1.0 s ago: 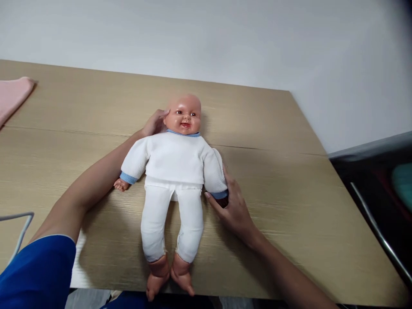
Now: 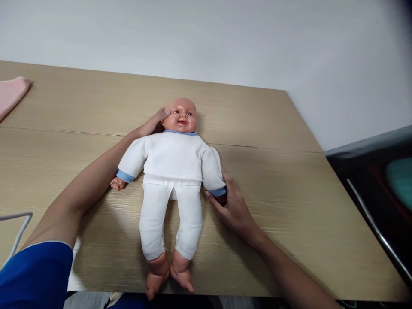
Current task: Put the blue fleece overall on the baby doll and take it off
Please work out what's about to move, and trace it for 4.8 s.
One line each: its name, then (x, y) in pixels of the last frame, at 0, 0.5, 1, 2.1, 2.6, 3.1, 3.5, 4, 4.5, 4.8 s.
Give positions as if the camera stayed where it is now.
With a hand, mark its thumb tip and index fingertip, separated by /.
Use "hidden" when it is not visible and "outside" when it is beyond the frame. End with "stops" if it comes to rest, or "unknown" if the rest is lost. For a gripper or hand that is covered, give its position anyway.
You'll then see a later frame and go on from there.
blue fleece overall: hidden hidden hidden (201, 257) (200, 270) (198, 288) outside outside outside outside
left hand: (172, 107)/(183, 113) (170, 105)/(182, 108) (168, 111)/(168, 107) (193, 277)/(185, 260) (193, 252)/(191, 239) outside/(170, 288) outside outside outside outside/(170, 284)
right hand: (207, 191)/(217, 168) (206, 190)/(216, 166) (206, 187)/(216, 164) (203, 263)/(201, 248) unknown

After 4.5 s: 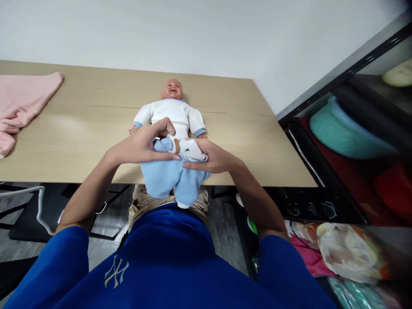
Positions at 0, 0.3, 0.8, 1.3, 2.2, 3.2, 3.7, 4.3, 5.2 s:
blue fleece overall: (175, 172) (177, 164) (175, 145) (179, 143) (177, 160) (175, 170) (175, 173) (175, 157) (178, 154)
left hand: (179, 163)/(171, 144) (171, 147)/(171, 140) (161, 140)/(165, 138) (162, 139)/(171, 138) (168, 153)/(161, 149) (162, 163)/(155, 161) (159, 164)/(158, 159) (157, 154)/(159, 153) (174, 142)/(173, 130)
right hand: (181, 169)/(183, 161) (176, 156)/(169, 142) (175, 139)/(169, 135) (182, 134)/(172, 132) (174, 150)/(173, 153) (168, 163)/(165, 155) (174, 167)/(168, 152) (173, 152)/(170, 146) (185, 150)/(185, 148)

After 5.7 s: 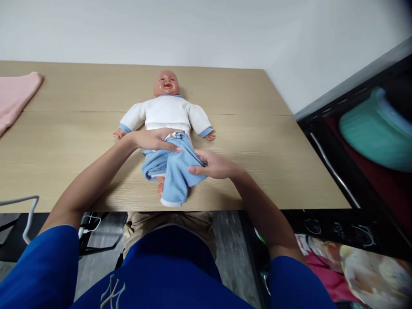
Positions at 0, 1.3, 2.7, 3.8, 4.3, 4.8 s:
blue fleece overall: (175, 166) (179, 163) (183, 170) (172, 157) (170, 144) (170, 143)
left hand: (183, 154)/(185, 148) (177, 166)/(177, 163) (181, 176)/(185, 154) (153, 158)/(151, 151) (151, 120)/(145, 128) (151, 124)/(147, 130)
right hand: (184, 171)/(179, 165) (200, 189)/(179, 169) (195, 176)/(201, 169) (188, 140)/(191, 140) (186, 121)/(190, 126) (189, 120)/(191, 130)

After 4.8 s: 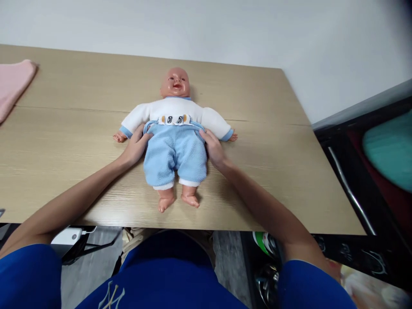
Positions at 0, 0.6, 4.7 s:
baby doll in white outfit: (175, 115) (175, 115) (179, 127)
left hand: (155, 130)/(150, 134) (152, 133)/(151, 133) (148, 126)/(154, 125)
right hand: (198, 128)/(199, 137) (198, 131)/(202, 137) (209, 129)/(206, 132)

